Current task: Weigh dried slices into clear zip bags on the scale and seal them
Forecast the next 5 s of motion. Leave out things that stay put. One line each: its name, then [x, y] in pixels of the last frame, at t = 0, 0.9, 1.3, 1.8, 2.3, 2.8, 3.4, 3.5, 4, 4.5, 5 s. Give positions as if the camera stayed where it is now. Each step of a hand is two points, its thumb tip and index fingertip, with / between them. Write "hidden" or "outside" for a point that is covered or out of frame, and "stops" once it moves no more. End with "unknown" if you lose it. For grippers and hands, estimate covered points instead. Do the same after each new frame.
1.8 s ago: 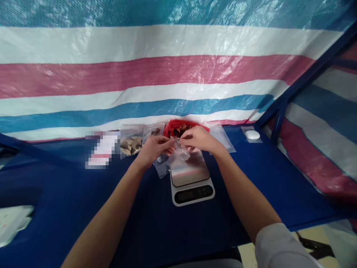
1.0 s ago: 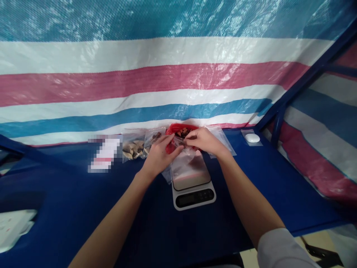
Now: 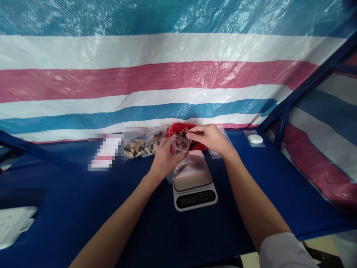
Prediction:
clear zip bag: [177, 155] [178, 152] [176, 152] [177, 151] [164, 146] [162, 146] [165, 145] [167, 144] [171, 143] [169, 142] [174, 144]
left hand: [187, 152]/[180, 135] [187, 155]/[182, 137] [188, 153]/[181, 136] [187, 153]/[180, 137] [177, 143]/[170, 132] [174, 142]/[169, 131] [176, 141]/[170, 130] [179, 140]/[173, 129] [183, 141]/[178, 130] [181, 140]/[177, 130] [185, 146]/[182, 134]
right hand: [187, 136]/[184, 136] [180, 145]/[178, 146] [177, 148]/[175, 147] [181, 144]/[181, 144] [192, 139]/[189, 139] [194, 139]/[189, 136] [189, 142]/[185, 140] [189, 142]/[185, 140] [187, 142]/[185, 143] [188, 138]/[186, 139] [188, 134]/[186, 132]

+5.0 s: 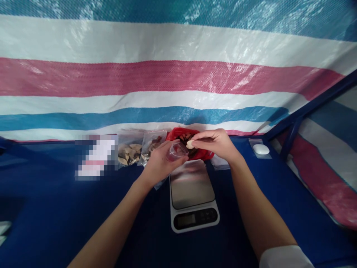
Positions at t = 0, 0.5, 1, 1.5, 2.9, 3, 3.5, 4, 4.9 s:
clear zip bag: [175, 154] [174, 158] [162, 159] [160, 155] [160, 158] [160, 159] [163, 159] [164, 159] [169, 163]
left hand: [188, 157]/[184, 143] [190, 163]/[187, 147] [178, 154]/[175, 139] [174, 150]/[170, 134] [176, 153]/[174, 139] [177, 153]/[175, 140] [180, 155]/[177, 142] [180, 155]/[178, 143] [188, 163]/[186, 154]
right hand: [191, 145]/[190, 142] [181, 156]/[176, 156] [191, 146]/[186, 144] [182, 151]/[180, 153] [195, 151]/[190, 148] [195, 152]/[190, 148] [193, 152]/[192, 151] [190, 148]/[189, 149] [176, 155]/[174, 156]

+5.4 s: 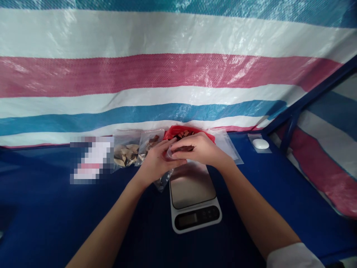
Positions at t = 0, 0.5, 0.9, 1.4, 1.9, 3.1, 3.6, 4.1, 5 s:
clear zip bag: [167, 165] [165, 159] [164, 159] [164, 159] [166, 159] [160, 158] [163, 158] [166, 159] [163, 158]
left hand: [187, 162]/[183, 145] [181, 155]/[176, 140] [180, 155]/[177, 141] [180, 154]/[177, 140] [181, 156]/[178, 143] [175, 151]/[172, 136] [181, 156]/[180, 142] [183, 157]/[180, 145] [178, 155]/[176, 144]
right hand: [173, 155]/[170, 155] [188, 148]/[185, 148] [186, 152]/[185, 151] [185, 149]/[183, 148] [188, 145]/[182, 143] [178, 149]/[177, 150] [181, 143]/[176, 141] [174, 149]/[168, 155] [189, 152]/[184, 152]

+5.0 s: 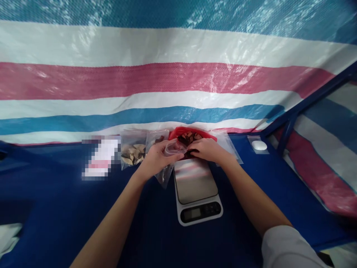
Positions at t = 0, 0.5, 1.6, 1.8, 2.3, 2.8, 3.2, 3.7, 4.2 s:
clear zip bag: [170, 158] [169, 159] [173, 161] [173, 160] [168, 169] [172, 163] [177, 160] [171, 157] [170, 157]
left hand: [184, 155]/[181, 145] [185, 156]/[183, 146] [191, 161]/[187, 144] [191, 160]/[185, 142] [179, 154]/[180, 136] [176, 145]/[176, 146] [192, 164]/[190, 144] [182, 152]/[178, 139] [182, 152]/[177, 137]
right hand: [192, 152]/[187, 152] [191, 153]/[188, 151] [183, 156]/[176, 152] [183, 155]/[177, 151] [185, 153]/[182, 156] [188, 157]/[185, 160] [187, 156]/[183, 157] [204, 142]/[198, 141] [199, 144]/[194, 145]

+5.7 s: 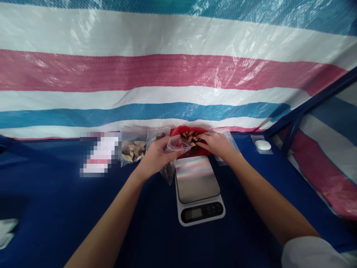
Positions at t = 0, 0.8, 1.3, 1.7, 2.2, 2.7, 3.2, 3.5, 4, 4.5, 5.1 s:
clear zip bag: [172, 156] [171, 156] [172, 156] [173, 156] [173, 155] [175, 156] [174, 158] [175, 160] [181, 163] [191, 167] [199, 171]
dried slice: hidden hidden hidden hidden [192, 140] [186, 148] [182, 150] hidden hidden hidden hidden
left hand: [186, 151]/[185, 140] [186, 150]/[183, 139] [186, 150]/[184, 140] [187, 152]/[185, 140] [186, 151]/[185, 141] [190, 156]/[190, 145] [191, 161]/[191, 146] [189, 158]/[190, 145] [183, 151]/[185, 141] [195, 154]/[193, 146] [183, 181]/[182, 165]
right hand: [196, 142]/[198, 139] [193, 150]/[190, 148] [194, 147]/[191, 148] [194, 150]/[192, 147] [195, 144]/[191, 142] [190, 149]/[184, 143] [184, 154]/[178, 155] [183, 154]/[178, 153] [197, 154]/[193, 156] [210, 163]/[206, 162] [221, 165]/[217, 164]

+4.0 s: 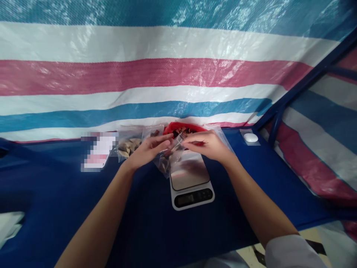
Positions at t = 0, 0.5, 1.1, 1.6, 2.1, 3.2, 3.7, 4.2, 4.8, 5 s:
clear zip bag: [171, 154] [181, 158] [190, 162] [190, 162] [190, 162] [190, 162] [190, 162] [190, 162] [192, 163] [193, 163]
left hand: [173, 144]/[176, 135] [185, 146]/[184, 140] [175, 171]/[175, 158] [163, 172]/[163, 160] [162, 177]/[160, 161] [163, 177]/[160, 161] [163, 176]/[161, 162] [171, 171]/[172, 157] [178, 171]/[179, 158] [180, 168]/[182, 157]
right hand: [185, 145]/[182, 147] [197, 153]/[194, 153] [209, 156]/[207, 155] [218, 153]/[215, 151] [212, 166]/[209, 154] [213, 166]/[209, 154] [213, 166]/[209, 155] [215, 157]/[211, 151] [210, 162]/[208, 155] [211, 162]/[208, 155]

